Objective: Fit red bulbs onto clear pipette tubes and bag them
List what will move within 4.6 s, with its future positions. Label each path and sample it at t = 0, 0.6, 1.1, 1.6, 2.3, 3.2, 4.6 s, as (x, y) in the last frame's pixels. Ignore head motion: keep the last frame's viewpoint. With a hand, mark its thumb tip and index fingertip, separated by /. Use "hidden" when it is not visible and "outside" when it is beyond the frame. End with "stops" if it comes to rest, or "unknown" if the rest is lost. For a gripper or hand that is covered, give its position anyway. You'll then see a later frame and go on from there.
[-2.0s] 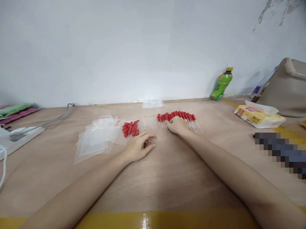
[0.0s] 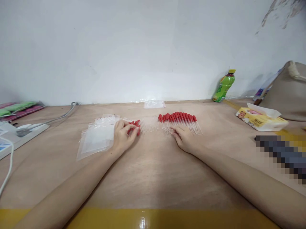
clear pipette tube: (169, 129) (161, 137) (161, 140) (160, 142) (160, 143) (170, 123) hidden
red rubber bulb: (133, 128) (151, 137) (152, 139) (152, 142) (151, 143) (165, 115) hidden
left hand: (138, 129)/(137, 129) (152, 138)/(154, 138) (154, 141)/(155, 141) (155, 144)/(156, 143) (155, 145)/(155, 142) (153, 142)/(154, 139) (153, 142)/(154, 140)
right hand: (173, 133)/(169, 130) (167, 140)/(164, 140) (165, 142)/(160, 141) (168, 142)/(164, 144) (165, 142)/(163, 145) (169, 123)/(170, 128) (163, 131)/(164, 131)

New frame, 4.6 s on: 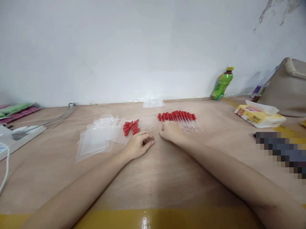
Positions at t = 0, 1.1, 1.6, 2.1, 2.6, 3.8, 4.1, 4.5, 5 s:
clear pipette tube: (162, 127) (165, 134) (164, 136) (162, 137) (161, 140) (162, 141) (163, 142) (162, 143) (172, 125)
red rubber bulb: hidden (145, 127) (154, 141) (152, 136) (153, 140) (153, 141) (152, 142) (152, 143) (166, 118)
left hand: (153, 141)/(154, 140) (143, 129)/(141, 129) (156, 143)/(158, 140) (154, 138)/(155, 137) (155, 142)/(157, 143) (156, 143)/(156, 141) (157, 145)/(157, 143) (157, 145)/(158, 143) (154, 141)/(153, 133)
right hand: (163, 130)/(164, 130) (169, 136)/(171, 140) (169, 137)/(166, 139) (167, 139)/(164, 139) (166, 141)/(163, 143) (168, 140)/(166, 143) (168, 140)/(166, 143) (164, 142)/(166, 147) (174, 127)/(175, 131)

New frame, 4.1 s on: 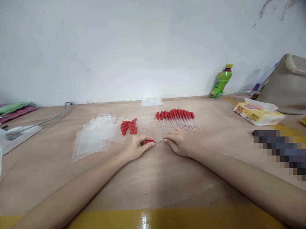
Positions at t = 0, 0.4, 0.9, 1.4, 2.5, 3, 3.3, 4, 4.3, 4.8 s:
clear pipette tube: (160, 141) (159, 142) (170, 123) hidden hidden hidden hidden hidden hidden hidden
red rubber bulb: (150, 141) (150, 142) (164, 116) (168, 114) hidden hidden hidden hidden hidden hidden
clear pipette tube: hidden hidden hidden hidden (164, 132) (165, 133) (166, 132) (160, 136) (160, 136) (160, 140)
red rubber bulb: hidden hidden hidden hidden hidden (131, 130) (142, 130) (150, 137) (150, 136) (150, 139)
left hand: (154, 144)/(154, 143) (155, 144)/(155, 142) (151, 140)/(151, 132) (152, 141)/(152, 138) (146, 134)/(146, 133) (138, 130)/(133, 131) (142, 133)/(140, 133) (152, 138)/(153, 137) (152, 137)/(153, 137) (153, 140)/(154, 140)
right hand: (165, 139)/(164, 142) (162, 141)/(164, 146) (172, 125)/(173, 130) (169, 119)/(172, 122) (170, 136)/(171, 138) (170, 135)/(171, 137) (172, 133)/(172, 134) (168, 138)/(164, 138) (168, 139)/(163, 138) (166, 141)/(162, 142)

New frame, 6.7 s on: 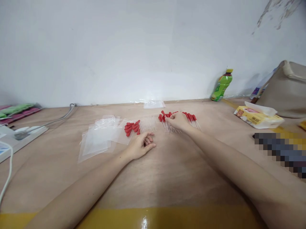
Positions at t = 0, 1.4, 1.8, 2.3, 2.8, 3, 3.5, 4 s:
red rubber bulb: hidden hidden (136, 122) (148, 131) (150, 139) (153, 140) (154, 139) (155, 144)
left hand: (155, 145)/(155, 135) (143, 130)/(142, 132) (140, 121)/(135, 121) (148, 131)/(145, 132) (153, 139)/(153, 140) (155, 141)/(156, 141) (157, 142)/(157, 140) (158, 145)/(159, 146)
right hand: (167, 120)/(170, 125) (172, 140)/(173, 142) (170, 141)/(173, 141) (170, 141)/(173, 142) (170, 141)/(172, 142) (171, 139)/(171, 141) (170, 141)/(169, 143) (169, 142)/(168, 145)

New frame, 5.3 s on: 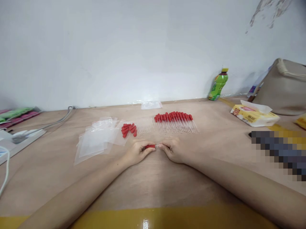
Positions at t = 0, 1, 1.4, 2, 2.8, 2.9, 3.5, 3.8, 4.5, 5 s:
clear pipette tube: (159, 146) (173, 122) hidden hidden hidden hidden hidden hidden hidden hidden
red rubber bulb: (151, 146) (169, 115) (170, 114) (170, 114) hidden hidden hidden hidden hidden hidden
clear pipette tube: hidden hidden hidden (157, 133) (162, 142) (162, 142) (161, 141) (160, 142) (160, 147) (160, 148)
red rubber bulb: hidden hidden hidden hidden (145, 139) (146, 142) (149, 141) (150, 141) (150, 147) (151, 149)
left hand: (155, 148)/(157, 147) (149, 144)/(153, 140) (149, 144)/(154, 140) (147, 143)/(150, 140) (140, 141)/(143, 138) (143, 144)/(147, 139) (150, 142)/(152, 141) (152, 143)/(152, 142) (153, 148)/(155, 149) (154, 151)/(156, 150)
right hand: (160, 145)/(161, 151) (171, 118)/(174, 123) (160, 122)/(163, 126) (160, 134)/(163, 139) (169, 142)/(169, 145) (169, 142)/(169, 145) (168, 141)/(169, 143) (166, 144)/(166, 145) (166, 145)/(164, 148) (163, 147)/(165, 152)

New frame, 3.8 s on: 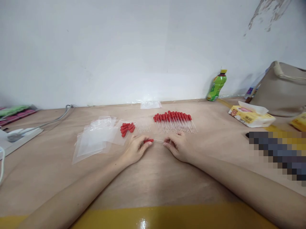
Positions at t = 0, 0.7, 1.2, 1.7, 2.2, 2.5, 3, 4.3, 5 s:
clear pipette tube: (160, 142) (159, 146) (159, 148) (159, 147) (165, 122) (163, 123) hidden hidden hidden
red rubber bulb: (149, 141) (150, 147) (150, 148) (150, 146) (161, 114) (161, 115) hidden hidden hidden
clear pipette tube: hidden hidden hidden hidden hidden hidden (145, 128) (164, 139) (163, 139)
left hand: (151, 142)/(151, 142) (153, 148)/(154, 148) (154, 150)/(155, 149) (153, 148)/(154, 145) (141, 138)/(142, 133) (138, 137)/(142, 135) (137, 137)/(143, 135) (142, 125)/(142, 123) (130, 125)/(125, 125)
right hand: (165, 144)/(165, 145) (165, 145)/(163, 147) (163, 146)/(164, 151) (161, 148)/(161, 153) (165, 120)/(167, 126) (163, 119)/(165, 123) (145, 128)/(149, 130) (168, 141)/(171, 140) (168, 141)/(172, 143)

